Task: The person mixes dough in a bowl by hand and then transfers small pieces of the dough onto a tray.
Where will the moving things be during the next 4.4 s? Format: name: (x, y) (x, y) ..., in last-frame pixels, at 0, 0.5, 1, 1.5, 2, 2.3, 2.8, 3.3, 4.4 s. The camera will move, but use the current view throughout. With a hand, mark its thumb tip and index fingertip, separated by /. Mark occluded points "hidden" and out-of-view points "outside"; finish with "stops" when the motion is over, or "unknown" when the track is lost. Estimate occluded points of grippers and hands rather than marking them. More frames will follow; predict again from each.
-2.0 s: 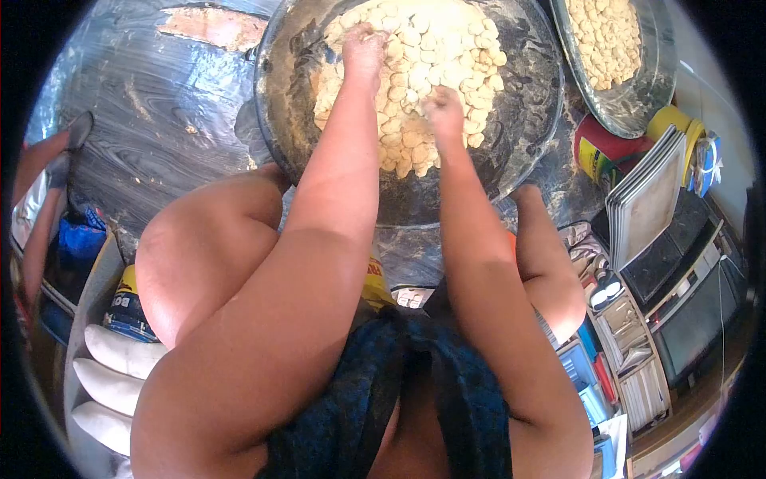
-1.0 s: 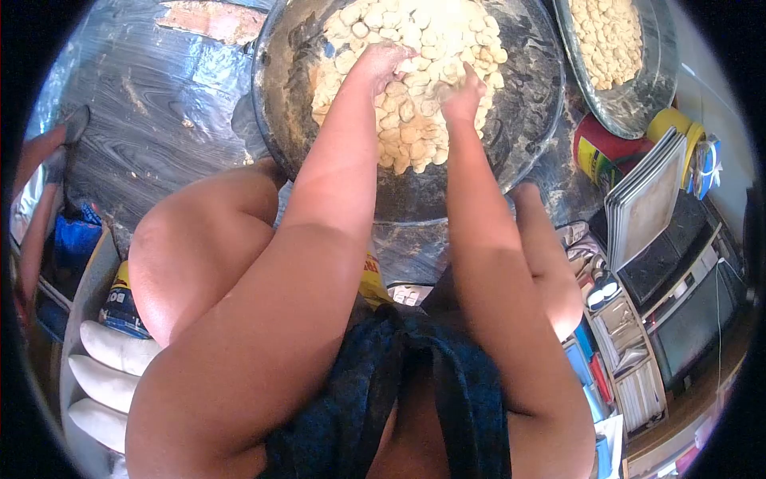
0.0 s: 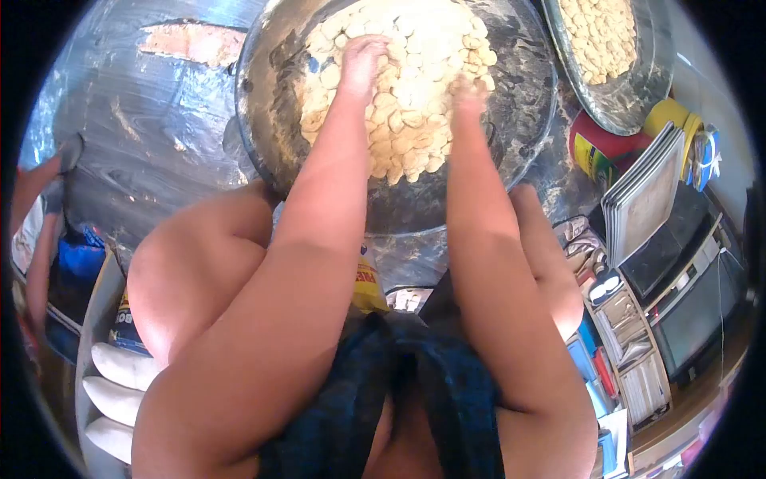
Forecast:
bunch of floured dough pieces: (405, 91) (416, 86) (419, 82) (393, 57) (429, 90) (420, 104) (424, 104) (411, 103) (393, 94)
left hand: (382, 52)/(391, 43) (387, 42)/(366, 15) (400, 43)/(383, 34) (385, 6)/(392, 19) (438, 61)/(438, 65) (426, 63)/(429, 63) (440, 87)/(440, 86) (419, 65)/(421, 43) (361, 53)/(355, 42)
right hand: (456, 73)/(471, 81) (461, 89)/(496, 80) (501, 55)/(488, 54) (389, 41)/(382, 34) (466, 70)/(449, 63) (442, 89)/(438, 75) (450, 89)/(443, 81) (420, 106)/(417, 94) (420, 88)/(453, 66)

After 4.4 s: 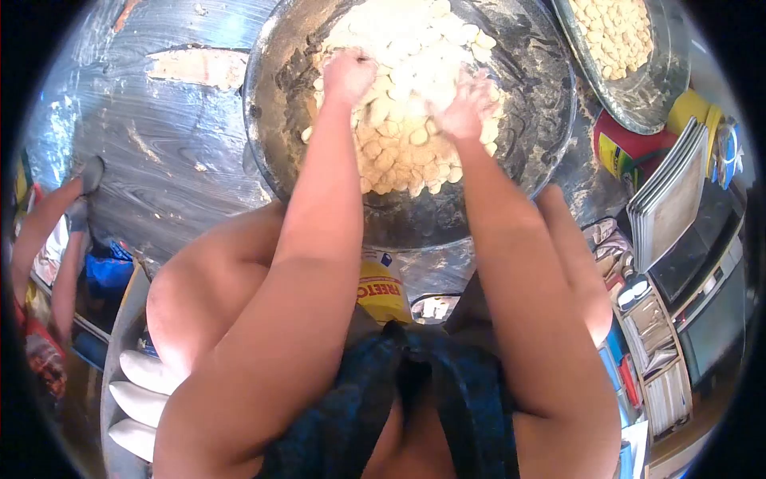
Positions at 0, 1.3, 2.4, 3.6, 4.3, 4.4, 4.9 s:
bunch of floured dough pieces: (407, 105) (404, 131) (381, 159) (379, 189) (391, 213) stops
left hand: (369, 66)/(363, 54) (356, 74)/(329, 66) (339, 128)/(314, 123) (347, 145)/(330, 142) (370, 175)/(359, 164) (386, 188)/(382, 184) (393, 246)/(378, 190)
right hand: (434, 97)/(466, 72) (402, 199)/(391, 184) (411, 184)/(432, 170) (397, 169)/(402, 166) (414, 175)/(406, 175) (430, 177)/(421, 168) (395, 205)/(409, 181)

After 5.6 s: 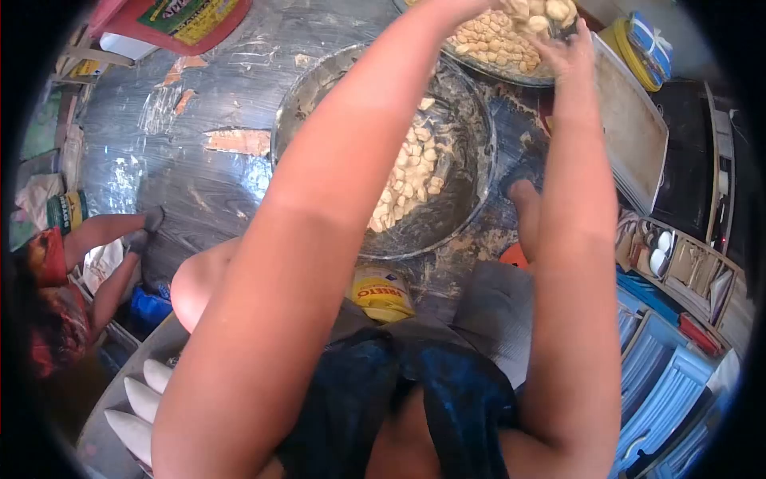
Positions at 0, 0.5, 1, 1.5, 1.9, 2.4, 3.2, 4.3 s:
large round metal mixing bowl: (385, 151) (385, 151) (382, 135) (353, 137) (364, 160) (375, 149) (392, 162) (392, 162)
bunch of floured dough pieces: (541, 17) (382, 149) (382, 149) (357, 150) (361, 175) (378, 177) (394, 211) (386, 236)
left hand: outside (322, 148)/(321, 149) (289, 111)/(273, 109) (249, 171)/(238, 181) (275, 138)/(260, 143) (304, 111)/(287, 109) (387, 219)/(376, 203) (388, 232)/(385, 220)
right hand: (574, 33)/(550, 24) (431, 110)/(445, 112) (478, 94)/(493, 87) (399, 73)/(425, 51) (465, 146)/(484, 132) (366, 206)/(373, 182) (431, 187)/(434, 191) (401, 219)/(414, 212)

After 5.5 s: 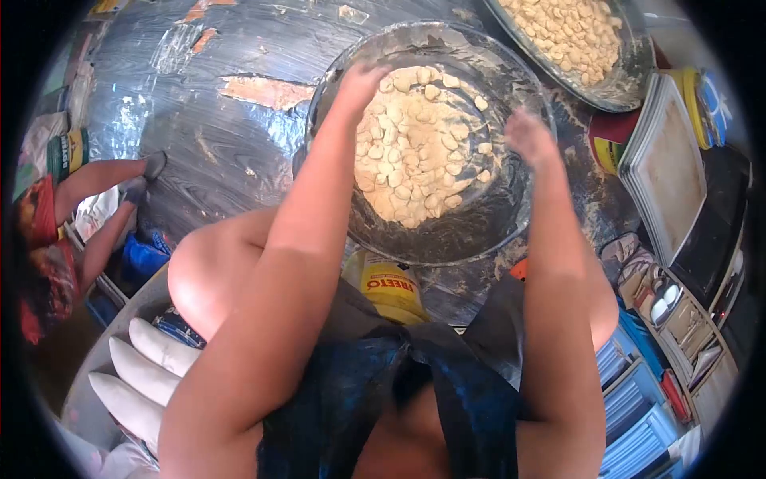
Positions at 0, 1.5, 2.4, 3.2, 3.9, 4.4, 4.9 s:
bunch of floured dough pieces: (413, 146) (410, 207) (413, 229) (414, 215) (556, 113) (416, 156) (399, 161)
left hand: (390, 68)/(378, 67) (405, 200)/(392, 184) (410, 204)/(403, 204) (394, 230)/(409, 204) (575, 88)/(560, 77) (366, 130)/(367, 134) (401, 137)/(385, 125)
right hand: (520, 109)/(514, 115) (416, 206)/(414, 198) (429, 192)/(424, 196) (406, 240)/(431, 197) (571, 104)/(561, 87) (492, 124)/(494, 126) (390, 170)/(405, 145)

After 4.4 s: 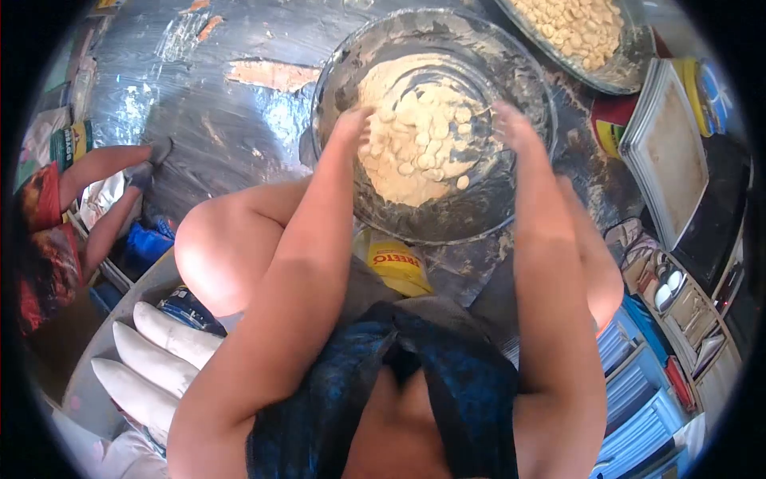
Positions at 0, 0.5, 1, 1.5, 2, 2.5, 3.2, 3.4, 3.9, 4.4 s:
bunch of floured dough pieces: (421, 134) (404, 139) (411, 182) (399, 194) (395, 198) (474, 89) (388, 162) (385, 156) (401, 163) (470, 92)
left hand: (372, 109)/(373, 113) (406, 116)/(391, 105) (385, 144)/(374, 144) (390, 163)/(386, 157) (405, 177)/(398, 174) (392, 97)/(383, 90) (387, 143)/(383, 142) (382, 137)/(376, 139) (391, 139)/(391, 135) (398, 130)/(390, 128)
right hand: (495, 103)/(497, 106) (395, 148)/(410, 125) (461, 176)/(472, 164) (411, 178)/(419, 190) (392, 182)/(396, 184) (485, 161)/(488, 169) (371, 182)/(388, 155) (366, 180)/(377, 152) (395, 167)/(393, 151) (455, 173)/(459, 182)

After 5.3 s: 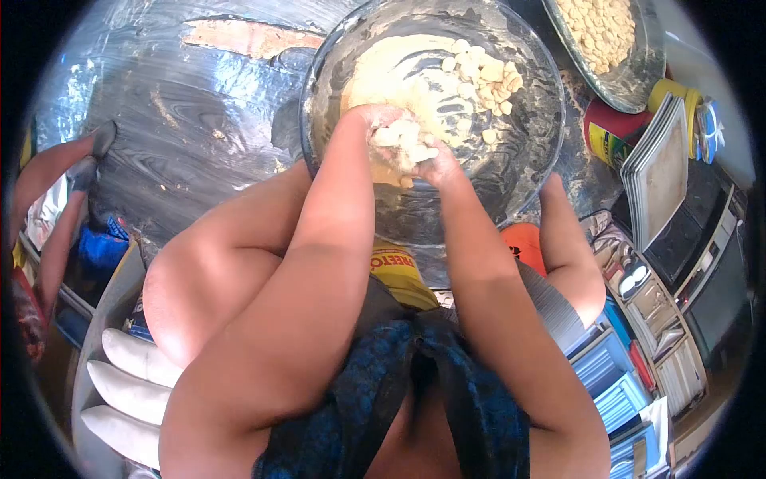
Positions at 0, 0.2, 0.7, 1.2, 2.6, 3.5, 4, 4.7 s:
bunch of floured dough pieces: (402, 141) (401, 144) (406, 133) (433, 115) (455, 113) (490, 144) (494, 152) (496, 115)
left hand: (415, 118)/(415, 129) (407, 115)/(411, 127) (410, 106)/(415, 116) (402, 91)/(405, 92) (388, 90)/(374, 83) (412, 93)/(409, 89) (475, 122)/(477, 113) (461, 101)/(462, 98)
right hand: (420, 130)/(408, 131) (417, 130)/(404, 129) (415, 130)/(418, 118) (455, 125)/(456, 119) (458, 113)/(458, 128) (492, 142)/(497, 142) (504, 157)/(498, 146) (534, 128)/(534, 124)

